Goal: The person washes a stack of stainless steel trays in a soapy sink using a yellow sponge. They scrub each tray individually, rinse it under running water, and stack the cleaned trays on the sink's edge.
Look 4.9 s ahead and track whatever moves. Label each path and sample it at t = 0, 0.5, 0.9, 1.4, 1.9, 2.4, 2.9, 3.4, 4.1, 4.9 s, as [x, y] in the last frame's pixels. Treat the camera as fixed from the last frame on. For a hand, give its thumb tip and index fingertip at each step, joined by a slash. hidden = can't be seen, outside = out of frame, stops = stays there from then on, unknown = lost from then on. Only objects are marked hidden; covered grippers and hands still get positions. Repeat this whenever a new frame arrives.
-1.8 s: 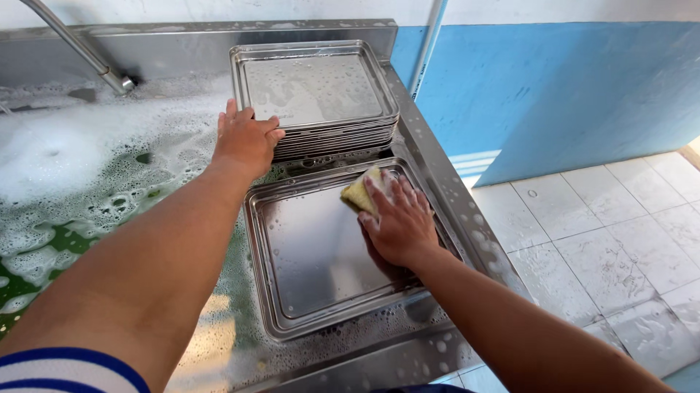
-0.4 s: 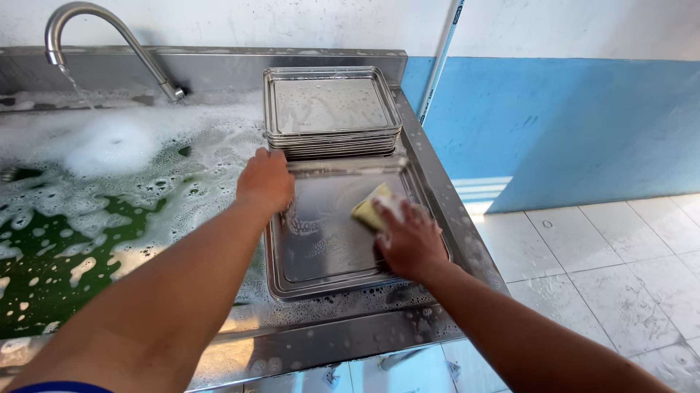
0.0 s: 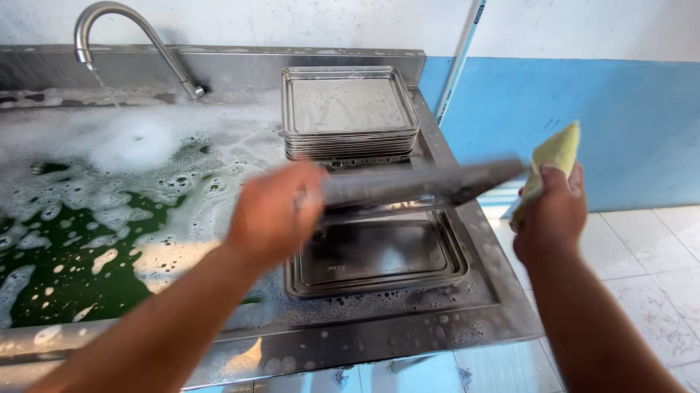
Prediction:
yellow sponge: [550, 166] [352, 265] [371, 183] [431, 202] [402, 210] [394, 227] [348, 244] [431, 185] [375, 218] [346, 230]
stainless steel tray: [405, 188] [389, 242] [381, 248] [417, 77] [343, 96] [349, 104] stops
stainless steel tray: [374, 247] [374, 247] [374, 247] [374, 247] [374, 247] [374, 247] [377, 235] [368, 240] [383, 246] [398, 271]
left hand: [328, 192]/[321, 190] [364, 220]/[343, 185] [347, 176]/[325, 210] [353, 101]/[317, 109] [306, 144]/[309, 139] [319, 175]/[304, 151] [307, 204]/[287, 197] [308, 191]/[308, 200] [348, 221]/[337, 201] [350, 189]/[318, 218]
right hand: [542, 177]/[545, 162] [346, 297]/[351, 249] [354, 222]/[362, 191] [428, 236]/[420, 209] [396, 237]/[395, 208] [382, 260]/[380, 225] [368, 259]/[347, 237] [421, 186]/[435, 175] [375, 255]/[373, 221] [361, 261]/[357, 224]

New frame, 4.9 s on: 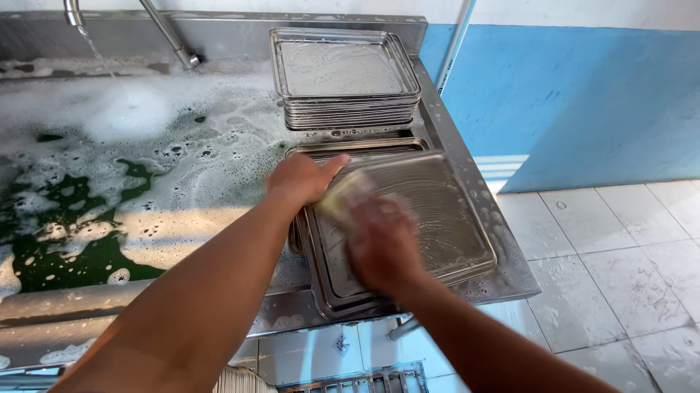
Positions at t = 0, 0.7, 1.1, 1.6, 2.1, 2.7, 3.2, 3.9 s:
yellow sponge: [343, 198] [401, 88] [391, 122] [389, 170] [460, 193] [365, 220] [354, 167] [587, 138]
stainless steel tray: [396, 231] [338, 68] [345, 67] stops
stainless steel tray: hidden [364, 204] [364, 204] [364, 204] [373, 179] [401, 214] [392, 219] [506, 103]
left hand: [347, 156]/[315, 188] [307, 93]/[298, 88] [330, 140]/[310, 120] [324, 158]/[297, 154] [324, 120]/[304, 115] [366, 196]/[345, 167] [323, 149]/[320, 179] [396, 148]/[394, 134]
right hand: [359, 228]/[354, 191] [417, 92]/[411, 64] [378, 142]/[396, 109] [366, 189]/[377, 160] [454, 195]/[453, 181] [370, 256]/[370, 221] [351, 198]/[352, 165] [657, 88]/[583, 97]

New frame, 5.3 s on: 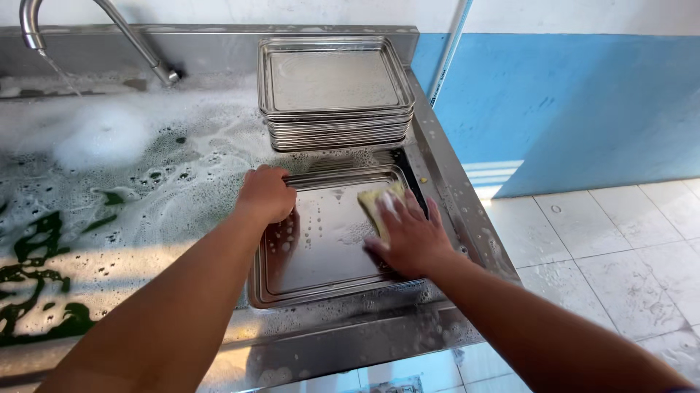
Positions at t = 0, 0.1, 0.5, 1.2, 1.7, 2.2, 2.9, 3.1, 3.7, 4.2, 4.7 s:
yellow sponge: [380, 204] [369, 189] [337, 273] [433, 182] [409, 189] [348, 274] [375, 247] [373, 247] [394, 236] [328, 226] [314, 266]
stainless steel tray: [337, 236] [341, 239] [351, 233] [362, 241] [369, 251] [389, 235] [335, 90] [338, 94] [327, 80] stops
stainless steel tray: hidden hidden hidden hidden hidden hidden [327, 233] [327, 233] [341, 234] [360, 248] [374, 252]
left hand: [290, 195]/[283, 181] [290, 195]/[281, 185] [289, 189]/[282, 176] [354, 327]/[385, 287] [323, 209]/[306, 219] [331, 212]/[319, 229] [308, 140]/[315, 133] [306, 132]/[299, 132] [279, 199]/[267, 179] [289, 205]/[271, 215] [282, 220]/[281, 235]
right hand: [359, 242]/[368, 201] [337, 225]/[353, 186] [359, 310]/[345, 277] [439, 196]/[431, 186] [393, 224]/[395, 187] [378, 321]/[354, 287] [386, 290]/[373, 250] [386, 290]/[371, 251] [398, 266]/[393, 235] [328, 264]/[323, 230] [339, 291]/[319, 261]

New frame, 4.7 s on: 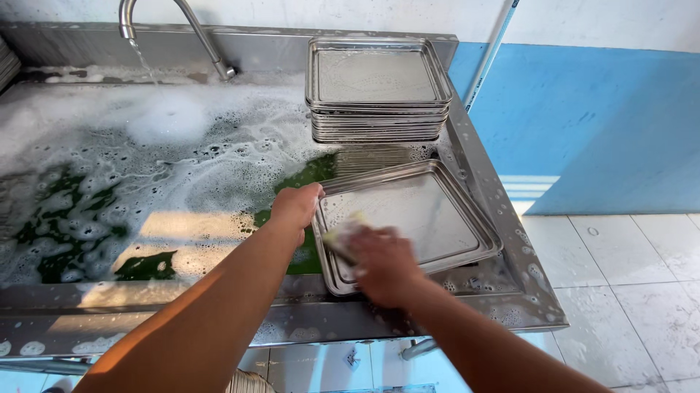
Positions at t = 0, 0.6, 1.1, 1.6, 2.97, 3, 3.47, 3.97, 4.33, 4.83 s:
yellow sponge: [346, 236] [461, 193] [521, 150] [370, 247] [420, 226] [422, 226] [423, 224] [435, 196] [380, 223] [509, 173]
stainless steel tray: [405, 225] [396, 226] [400, 150] [404, 251] [457, 89] [466, 87] [384, 47] [364, 47] stops
stainless steel tray: hidden hidden [423, 195] [423, 195] [423, 195] [423, 195] [423, 195] [396, 211] [396, 212] [406, 200]
left hand: [320, 191]/[317, 206] [339, 189]/[314, 206] [287, 131]/[326, 144] [340, 201]/[315, 191] [366, 94]/[364, 82] [365, 92]/[363, 79] [354, 120]/[346, 94] [344, 162]/[341, 148] [352, 172]/[342, 164] [379, 261]/[398, 227]
right hand: [367, 260]/[350, 232] [456, 194]/[474, 183] [521, 153]/[518, 134] [384, 271]/[378, 230] [441, 243]/[437, 209] [442, 243]/[438, 210] [443, 237]/[435, 208] [418, 207]/[425, 181] [384, 252]/[371, 216] [511, 203]/[512, 194]

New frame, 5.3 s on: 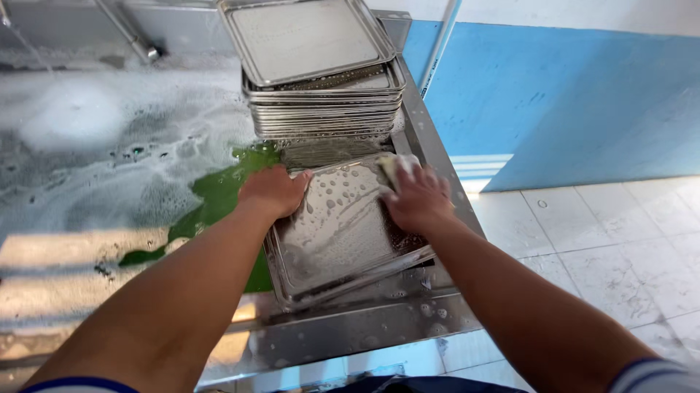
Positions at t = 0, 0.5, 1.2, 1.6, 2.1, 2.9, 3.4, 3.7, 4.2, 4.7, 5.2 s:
yellow sponge: [396, 169] [387, 230] [410, 245] stops
stainless steel tray: [348, 227] [375, 14] [292, 12] [304, 34] [307, 43] [309, 50] [311, 47] [315, 63] [324, 107] [314, 122] [303, 128]
stack of steel trays: [324, 94] [324, 94] [324, 94] [317, 69] [317, 74] [319, 78] [320, 77] [324, 98] [331, 139] [327, 152] [324, 153]
left hand: [308, 171]/[281, 176] [314, 60]/[284, 37] [273, 64]/[268, 62] [260, 80]/[253, 66] [256, 74]/[253, 57] [260, 84]/[268, 92] [262, 104]/[262, 106] [256, 132]/[250, 128] [256, 105]/[226, 112] [289, 125]/[252, 83] [245, 120]/[240, 128]
right hand: [380, 185]/[394, 154] [383, 218]/[378, 194] [351, 63]/[361, 56] [382, 72]/[382, 62] [385, 80]/[393, 56] [389, 85]/[385, 94] [390, 95]/[386, 101] [401, 115]/[403, 119] [399, 112]/[403, 109] [351, 125]/[381, 78] [365, 118]/[395, 68]

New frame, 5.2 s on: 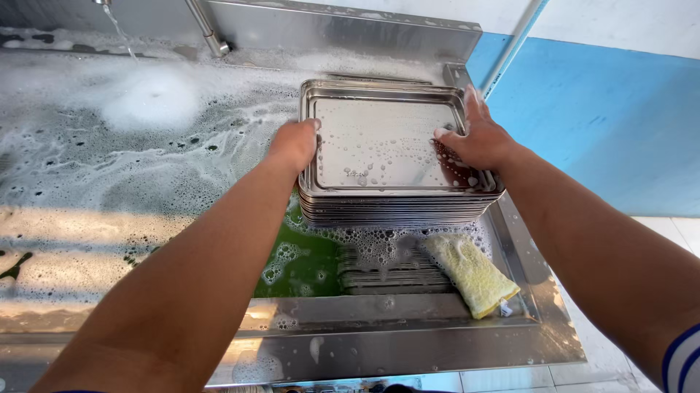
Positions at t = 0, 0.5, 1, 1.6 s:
left hand: [317, 122]/[308, 130] [321, 138]/[328, 148] [323, 142]/[326, 148] [321, 163]/[320, 170]
right hand: [435, 132]/[472, 83] [464, 133]/[462, 150] [458, 124]/[460, 138] [463, 127]/[457, 138]

